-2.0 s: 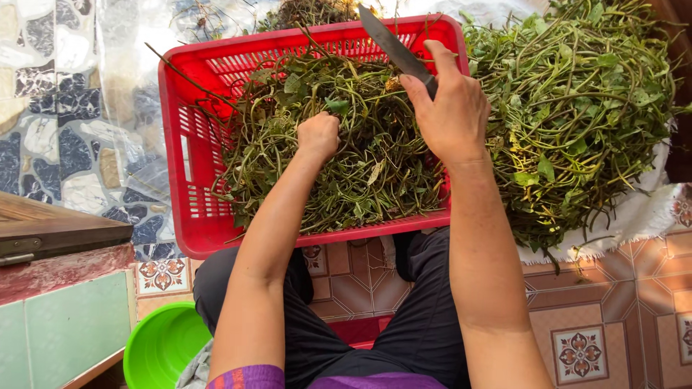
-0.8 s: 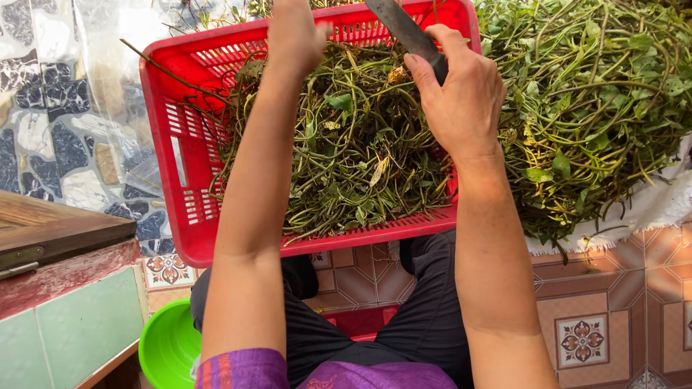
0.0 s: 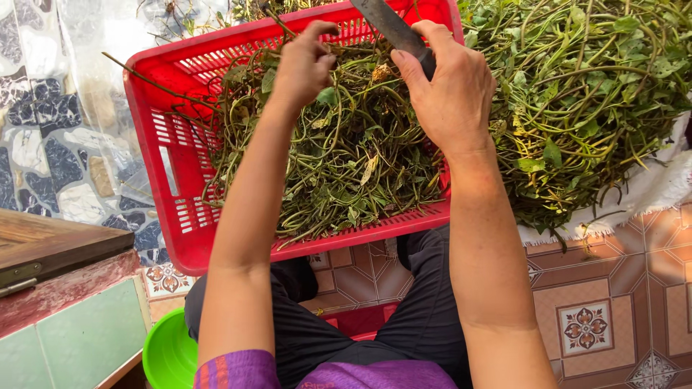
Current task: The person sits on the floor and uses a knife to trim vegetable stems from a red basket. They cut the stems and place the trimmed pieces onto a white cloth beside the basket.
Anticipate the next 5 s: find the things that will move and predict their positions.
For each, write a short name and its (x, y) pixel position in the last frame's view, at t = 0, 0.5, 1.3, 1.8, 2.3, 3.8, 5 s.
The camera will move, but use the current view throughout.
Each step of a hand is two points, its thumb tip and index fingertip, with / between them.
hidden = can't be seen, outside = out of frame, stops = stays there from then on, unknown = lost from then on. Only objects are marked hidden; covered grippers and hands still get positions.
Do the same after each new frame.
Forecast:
black-handled knife: (395, 28) (400, 25) (425, 32) (387, 50) (412, 58) (489, 46) (459, 45)
yellow-green vegetable stem: hidden hidden hidden hidden hidden (308, 74) (368, 59)
left hand: (331, 63)/(340, 46) (382, 79)/(378, 71) (327, 102)/(294, 94) (322, 133)/(322, 121) (312, 105)/(310, 109) (305, 98)/(324, 108) (312, 114)/(319, 112)
right hand: (395, 54)/(413, 28) (403, 51)/(423, 22) (421, 51)/(440, 15) (377, 63)/(395, 32) (403, 74)/(416, 40) (494, 61)/(488, 26) (480, 56)/(452, 87)

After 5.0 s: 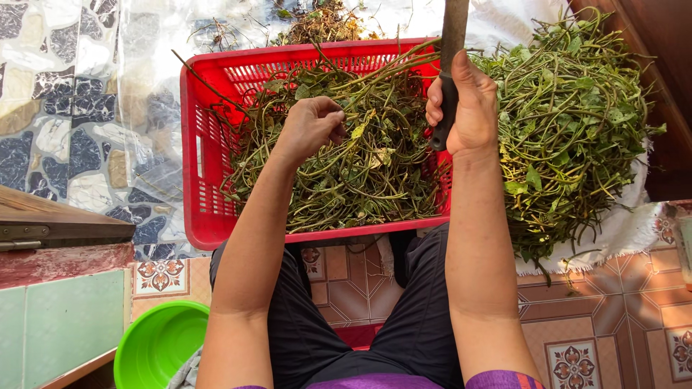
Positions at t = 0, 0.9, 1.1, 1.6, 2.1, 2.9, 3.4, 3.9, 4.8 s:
black-handled knife: (452, 54) (397, 66) (417, 62) (439, 59) (461, 55) (558, 34) (383, 74) (523, 30) (469, 43)
yellow-green vegetable stem: (389, 69) (401, 79) (390, 74) hidden hidden hidden hidden hidden hidden
long curved leafy stem: hidden hidden hidden hidden (374, 19) (379, 87) (375, 91) (366, 93) hidden
left hand: (341, 114)/(344, 116) (343, 89)/(341, 92) (313, 87)/(312, 89) (347, 147)/(335, 144) (311, 66)/(325, 75) (347, 109)/(355, 120) (343, 115)/(353, 109) (343, 112)/(350, 116) (379, 112)/(370, 109)
right hand: (465, 58)/(447, 85) (414, 73)/(396, 89) (432, 68)/(417, 90) (521, 57)/(575, 42) (466, 55)/(450, 40) (530, 46)/(556, 44) (392, 96)/(402, 87) (502, 59)/(558, 40) (470, 60)/(519, 32)

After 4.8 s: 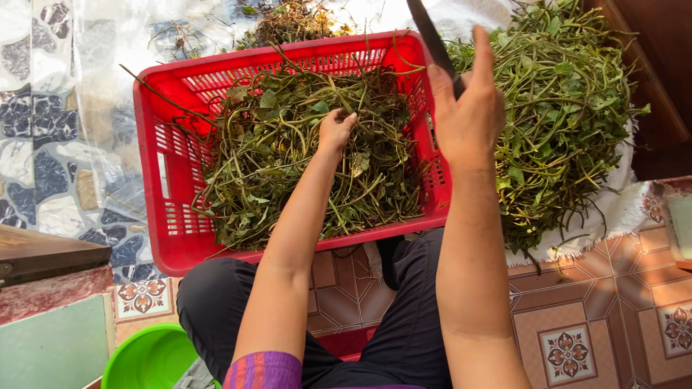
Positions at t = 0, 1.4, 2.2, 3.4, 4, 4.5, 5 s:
black-handled knife: (434, 43) (443, 40) (400, 62) (312, 113) (352, 104) (326, 100) (324, 118)
long green vegetable stem: hidden outside (359, 92) (320, 98) (324, 109) (329, 105) (317, 88)
left hand: (355, 113)/(346, 108) (314, 4)/(313, 3) (332, 115)/(333, 115) (306, 113)/(315, 117) (303, 122)/(313, 125) (313, 135)/(313, 127) (317, 121)/(324, 125)
right hand: (436, 62)/(486, 28) (439, 66)/(443, 30) (397, 70)/(389, 51) (329, 135)/(357, 63) (360, 120)/(357, 98) (343, 118)/(357, 98) (469, 59)/(495, 34)

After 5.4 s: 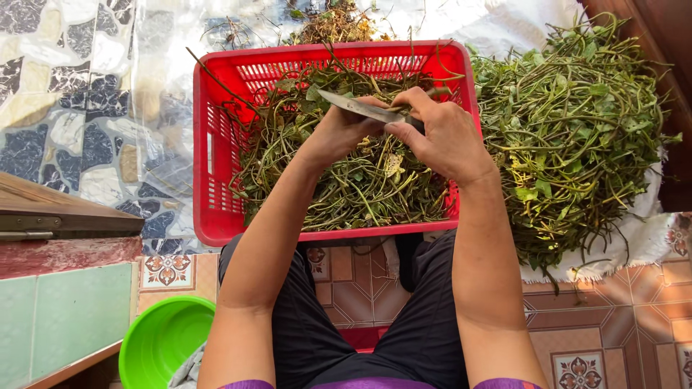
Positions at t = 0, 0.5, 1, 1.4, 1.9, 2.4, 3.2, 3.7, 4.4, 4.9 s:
black-handled knife: (373, 111) (379, 107) (385, 102) (526, 28) (373, 94) (555, 35) (503, 47) (401, 99) (479, 70) (444, 59)
long green vegetable stem: (389, 106) (382, 74) (371, 103) (387, 110) (380, 110) (485, 44) hidden hidden hidden hidden
thick green vegetable stem: hidden hidden hidden hidden hidden hidden (398, 64) (416, 89) (394, 96) (399, 104)
left hand: (384, 120)/(388, 110) (350, 88)/(359, 90) (362, 105)/(374, 110) (365, 120)/(372, 130) (369, 130)/(373, 131) (347, 140)/(343, 123) (372, 83)/(371, 80) (364, 103)/(369, 93) (372, 112)/(382, 99) (376, 116)/(382, 108)
right hand: (390, 128)/(398, 104) (499, 65)/(509, 52) (403, 120)/(409, 89) (505, 55)/(537, 46) (392, 113)/(397, 100) (530, 67)/(570, 53) (505, 58)/(500, 34) (416, 119)/(434, 61) (469, 97)/(483, 54) (441, 82)/(451, 63)

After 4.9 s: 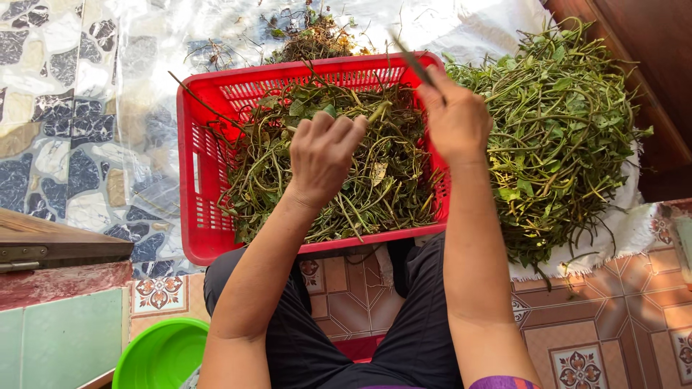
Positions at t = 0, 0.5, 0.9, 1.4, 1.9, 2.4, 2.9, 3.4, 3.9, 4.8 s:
black-handled knife: (416, 67) (407, 82) (347, 91) (412, 62) (392, 92) (367, 97) (333, 118) (471, 53) (343, 114) (406, 93)
thick green vegetable stem: (376, 112) (369, 110) (355, 111) (360, 98) (341, 95) (335, 90) (358, 110) (380, 137) (364, 126) hidden
left hand: (354, 125)/(360, 117) (355, 121)/(352, 117) (347, 119)/(347, 114) (335, 126)/(344, 115) (319, 111)/(321, 105) (322, 111)/(326, 106) (343, 124)/(348, 112) (350, 143)/(357, 147) (354, 134)/(359, 125) (339, 197)/(333, 183)
right hand: (415, 89)/(424, 70) (405, 92)/(399, 79) (374, 126)/(371, 87) (413, 83)/(412, 82) (395, 100)/(408, 66) (382, 110)/(368, 94) (356, 131)/(365, 85) (460, 65)/(485, 52) (375, 129)/(379, 124) (404, 105)/(422, 80)

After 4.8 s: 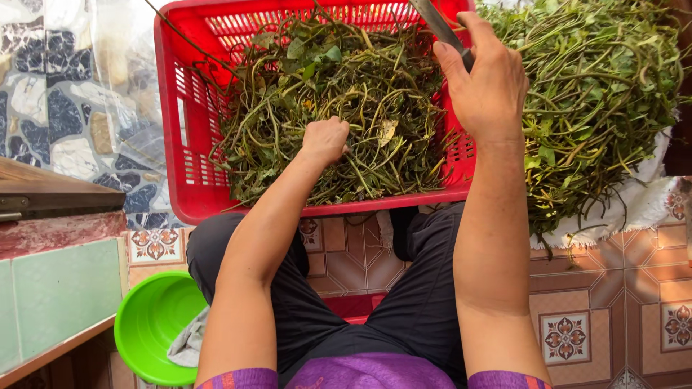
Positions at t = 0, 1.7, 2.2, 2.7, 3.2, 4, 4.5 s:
black-handled knife: (441, 28) (433, 23) (436, 26) (372, 52) (388, 51) (459, 10) outside
straight olive-green stem: hidden hidden hidden (399, 43) (456, 54) hidden hidden
left hand: (344, 151)/(338, 134) (358, 47)/(354, 42) (338, 128)/(334, 122) (334, 65)/(341, 79) (337, 64)/(349, 79) (364, 89)/(369, 85) (361, 86)/(360, 82)
right hand: (436, 45)/(464, 11) (428, 37)/outside (429, 40)/(447, 2) (396, 80)/(412, 13) (401, 75)/(415, 47) (468, 36)/(494, 25) (470, 18)/outside

